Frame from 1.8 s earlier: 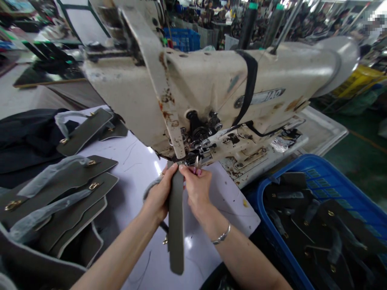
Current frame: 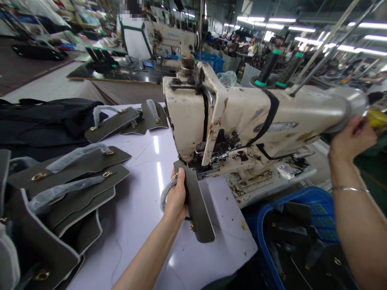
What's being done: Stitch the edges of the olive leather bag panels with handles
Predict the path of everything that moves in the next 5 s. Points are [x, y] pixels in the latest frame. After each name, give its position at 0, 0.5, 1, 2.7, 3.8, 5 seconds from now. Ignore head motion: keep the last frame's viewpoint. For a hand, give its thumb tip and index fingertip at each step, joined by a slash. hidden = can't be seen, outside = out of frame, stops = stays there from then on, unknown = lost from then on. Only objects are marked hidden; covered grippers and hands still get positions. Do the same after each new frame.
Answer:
olive leather bag panel with handle: [193, 201] [180, 176] [168, 154] hidden hidden hidden
olive leather bag panel with handle: [76, 193] [76, 193] [44, 204] [149, 178] [161, 149] [149, 146]
pink thread snips: hidden hidden hidden [201, 193] [206, 182] [198, 176]

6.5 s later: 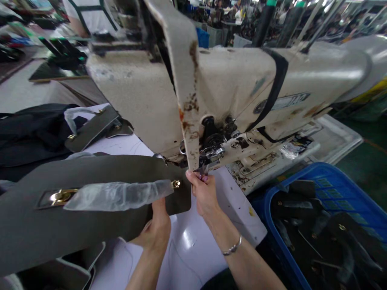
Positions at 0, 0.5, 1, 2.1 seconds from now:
olive leather bag panel with handle: [97, 203] [104, 219] [141, 208] [176, 180]
pink thread snips: [202, 176] [205, 180] [207, 173] [166, 180]
right hand: [187, 171]/[197, 183] [190, 178]/[198, 190] [191, 172]/[198, 181] [169, 169]/[153, 176]

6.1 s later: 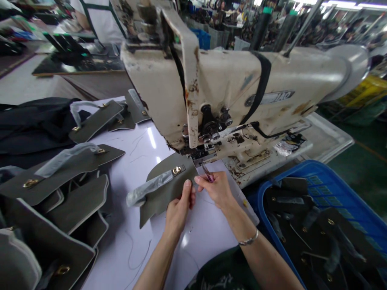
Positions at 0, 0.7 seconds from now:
olive leather bag panel with handle: [166, 185] [151, 191]
left hand: [192, 184]/[196, 202] [185, 165]/[182, 157]

